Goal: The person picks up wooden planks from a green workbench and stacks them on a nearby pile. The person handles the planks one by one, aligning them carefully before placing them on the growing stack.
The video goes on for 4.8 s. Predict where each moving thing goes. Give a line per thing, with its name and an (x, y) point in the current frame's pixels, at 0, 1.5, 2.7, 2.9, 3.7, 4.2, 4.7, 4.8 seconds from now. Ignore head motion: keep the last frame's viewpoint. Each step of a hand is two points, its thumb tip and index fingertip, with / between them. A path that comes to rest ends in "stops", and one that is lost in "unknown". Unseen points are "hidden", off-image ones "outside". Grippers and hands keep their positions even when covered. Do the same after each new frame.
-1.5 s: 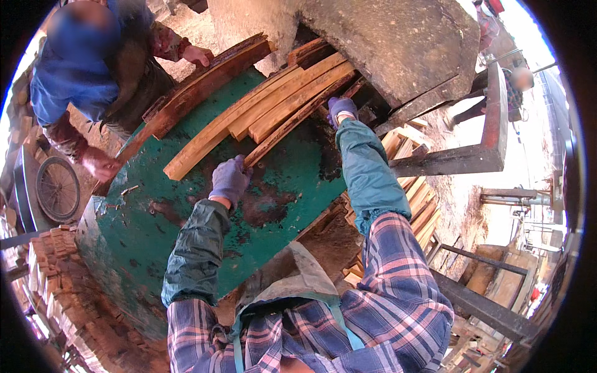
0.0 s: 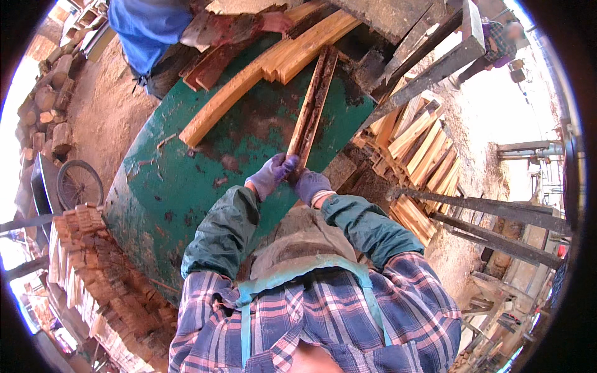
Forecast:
long narrow wooden plank: (238, 87) (217, 107) (207, 159) (189, 215) (185, 225) (173, 217) stops
bundle of light wooden planks: (308, 45) (308, 45) (242, 184) (206, 202) (196, 213) (183, 208) stops
left hand: (296, 162)/(296, 161) (238, 98)/(223, 79) (207, 214)/(195, 214) (201, 243)/(195, 240) (191, 240)/(178, 238) (269, 123)/(263, 106) (252, 120)/(248, 103) (250, 119)/(245, 103)
right hand: (290, 180)/(297, 178) (370, 100)/(364, 99) (233, 211)/(238, 175) (202, 227)/(201, 193) (270, 95)/(270, 95) (274, 105)/(269, 104) stops

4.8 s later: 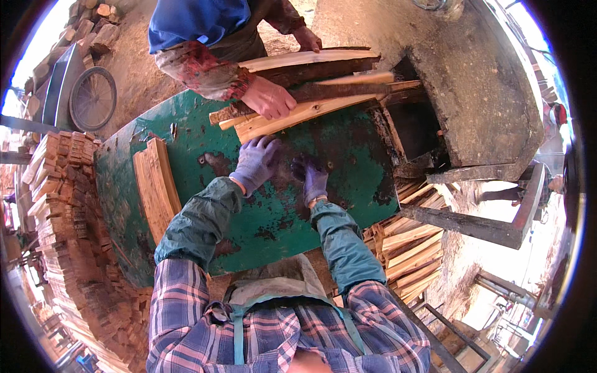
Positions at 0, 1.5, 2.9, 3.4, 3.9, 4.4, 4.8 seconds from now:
long narrow wooden plank: (151, 200) (151, 200) (151, 200) (169, 212) (158, 201) (161, 208) (158, 194)
bundle of light wooden planks: (165, 198) (165, 198) (165, 198) (178, 205) (168, 203) (171, 210) (170, 195)
pale flat plank: hidden (309, 94) (176, 217) (315, 240) (319, 307) (357, 313) (357, 313)
left hand: (275, 160)/(279, 141) (290, 262)/(291, 252) (234, 289)/(210, 270) (171, 189)/(146, 184) (172, 202)/(163, 176) (171, 211)/(161, 185) (171, 211)/(153, 189)
right hand: (305, 157)/(300, 154) (407, 251)/(407, 250) (187, 260)/(195, 225) (292, 261)/(298, 252) (326, 307)/(322, 305) (322, 290)/(321, 286) (336, 221)/(335, 213)

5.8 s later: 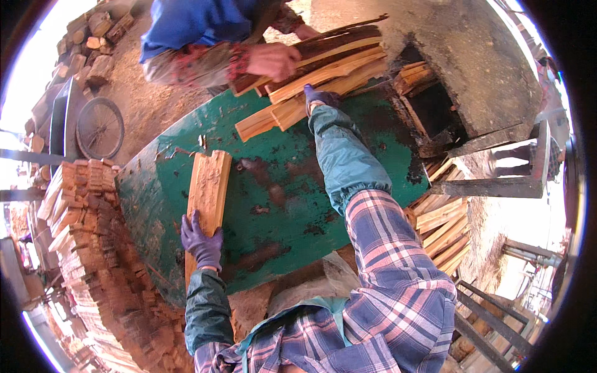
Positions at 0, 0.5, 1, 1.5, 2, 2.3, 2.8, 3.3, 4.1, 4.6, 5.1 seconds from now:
long narrow wooden plank: (198, 214) (198, 214) (197, 214) (196, 215) (183, 206) (175, 199) (185, 201) (182, 200) (211, 196) (195, 228) (195, 228)
bundle of light wooden planks: (211, 211) (210, 212) (210, 212) (209, 217) (196, 207) (187, 201) (195, 203) (193, 203) (220, 195) (208, 227) (208, 227)
pale tapered plank: (336, 91) (334, 94) (348, 114) (379, 217) (422, 259) (419, 252) (436, 244) (440, 264) hidden hidden hidden
narrow yellow plank: hidden hidden hidden hidden hidden hidden hidden hidden (363, 90) (367, 89) (317, 153)
wide bark-edged plank: hidden hidden hidden hidden hidden hidden hidden hidden (365, 99) (368, 96) (322, 155)
reddish wooden plank: hidden hidden hidden hidden hidden hidden hidden hidden hidden (382, 105) (334, 165)
left hand: (216, 231)/(194, 211) (220, 228)/(195, 208) (219, 226)/(195, 207) (212, 221)/(189, 201) (199, 219)/(176, 198) (195, 215)/(171, 201) (200, 223)/(173, 203) (200, 221)/(172, 203) (234, 199)/(223, 192) (333, 133)/(317, 110) (304, 225)/(287, 211)
right hand: (305, 85)/(336, 97) (272, 112)/(307, 96) (318, 147)/(348, 127) (353, 281)/(380, 268) (406, 265)/(405, 265) (427, 254)/(425, 256) (445, 249)/(442, 251) (430, 270)/(426, 274) (423, 253)/(418, 251) (399, 219)/(396, 213) (315, 200)/(325, 188)

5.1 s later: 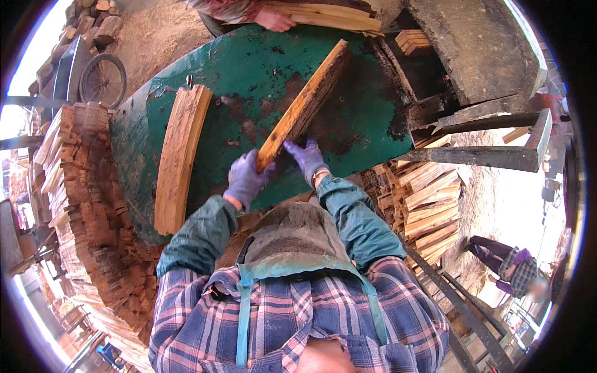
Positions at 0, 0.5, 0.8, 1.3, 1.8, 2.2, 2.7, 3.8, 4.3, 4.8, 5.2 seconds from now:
long narrow wooden plank: (172, 159) (172, 159) (172, 159) (172, 159) (172, 159) (172, 159) (172, 157) (199, 147) stops
bundle of light wooden planks: (184, 159) (184, 159) (184, 159) (184, 159) (184, 159) (184, 159) (184, 156) (207, 149) stops
narrow yellow plank: (300, 101) (270, 116) (273, 114) (244, 133) (212, 153) (204, 155) (195, 149) (214, 151) stops
wide bark-edged plank: (307, 105) (288, 120) (294, 121) (264, 134) (240, 156) (261, 151) (271, 151) (318, 147) (335, 172) (336, 213) (331, 230)
reddish wooden plank: (312, 110) (296, 129) (303, 130) (273, 140) (245, 159) (269, 155) (281, 156) (380, 221) (424, 188) stops
left hand: (274, 164)/(260, 148) (244, 173)/(245, 171) (255, 188)/(257, 177) (230, 212)/(219, 196) (203, 225)/(203, 206) (193, 221)/(185, 212) (194, 174)/(197, 156) (319, 169)/(321, 163) (340, 182)/(337, 176) (362, 225)/(366, 213) (338, 246)/(344, 240)
right hand: (290, 141)/(304, 134) (256, 190)/(259, 191) (271, 185)/(269, 183) (245, 159)/(249, 156) (216, 181)/(234, 174) (234, 183)/(260, 169) (246, 182)/(273, 168) (378, 232)/(378, 234) (408, 206)/(401, 202) (337, 231)/(326, 219) (331, 246)/(321, 232)

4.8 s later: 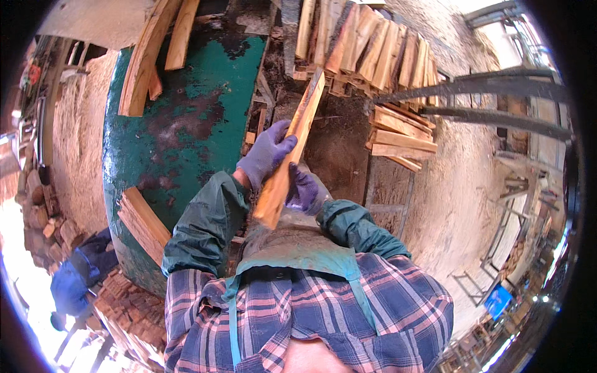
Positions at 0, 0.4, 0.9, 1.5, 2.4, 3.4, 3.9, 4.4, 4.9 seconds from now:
long narrow wooden plank: (143, 228) (143, 228) (143, 228) (143, 228) (143, 228) (152, 253) (165, 273) (168, 266) (178, 272)
bundle of light wooden planks: (150, 224) (150, 224) (150, 224) (150, 224) (150, 224) (160, 246) (169, 263) (169, 252) (177, 258)
narrow yellow plank: (156, 219) (156, 219) (156, 219) (156, 219) (156, 219) (166, 238) (173, 255) (169, 239) (174, 246)
wide bark-edged plank: (292, 149) (310, 166) (316, 164) (336, 164) hidden hidden hidden hidden hidden
long wide-grained planks: (143, 54) (143, 54) (143, 54) (143, 54) (143, 54) (118, 166) (166, 233) (159, 270) (165, 271)
left hand: (295, 139)/(293, 125) (301, 177)/(305, 165) (274, 191)/(278, 185) (257, 196)/(261, 192) (225, 182)/(222, 171) (196, 262)/(169, 269) (191, 249)/(173, 265) (192, 254)/(184, 258) (185, 265)/(182, 252)
right hand: (293, 165)/(277, 168) (312, 177)/(294, 177) (315, 169)/(302, 173) (335, 161)/(330, 164) (274, 116)/(270, 114) (139, 138)/(129, 122) (169, 202)/(180, 194) (189, 236)/(184, 218) (164, 221)/(172, 221)

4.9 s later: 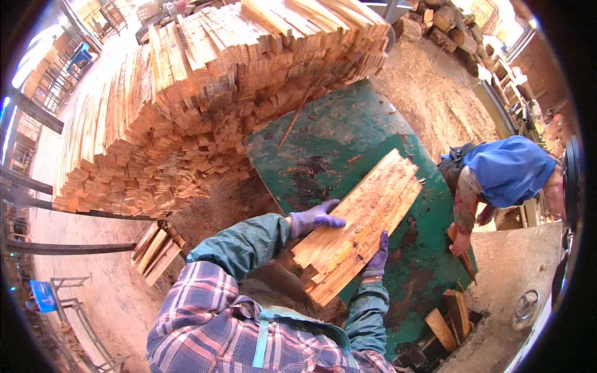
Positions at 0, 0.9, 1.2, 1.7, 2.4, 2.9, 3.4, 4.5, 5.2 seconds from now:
long narrow wooden plank: (347, 213) (418, 162) (388, 201) (126, 117) (94, 120) hidden hidden hidden hidden
bundle of light wooden planks: (356, 224) (436, 169) (402, 208) (150, 106) (102, 113) hidden hidden hidden hidden
narrow yellow plank: (365, 231) (454, 179) (413, 216) (165, 96) (108, 107) hidden hidden hidden hidden
long wide-grained planks: (373, 241) (481, 220) (431, 233) (151, 88) (101, 106) hidden hidden hidden hidden
thick pale planks: hidden hidden hidden hidden hidden hidden (449, 283) (385, 226) (371, 219)
flat grained plank: (441, 329) (441, 329) (441, 329) (441, 329) (441, 329) (441, 329) (441, 329) (423, 293) (409, 258)
left hand: (344, 222)/(345, 205) (364, 254)/(361, 185) (351, 249)/(350, 202) (146, 179)/(130, 139) (91, 125)/(90, 118) (108, 149)/(104, 137) (321, 264)/(331, 261) (334, 220)/(340, 208) (341, 223)/(346, 224)
right hand: (382, 233)/(371, 223) (395, 244)/(407, 225) (390, 238)/(392, 231) (225, 121)/(219, 118) (135, 104)/(132, 92) (118, 143)/(122, 136) (387, 297)/(388, 291) (402, 270)/(402, 282) (381, 221)/(367, 212)

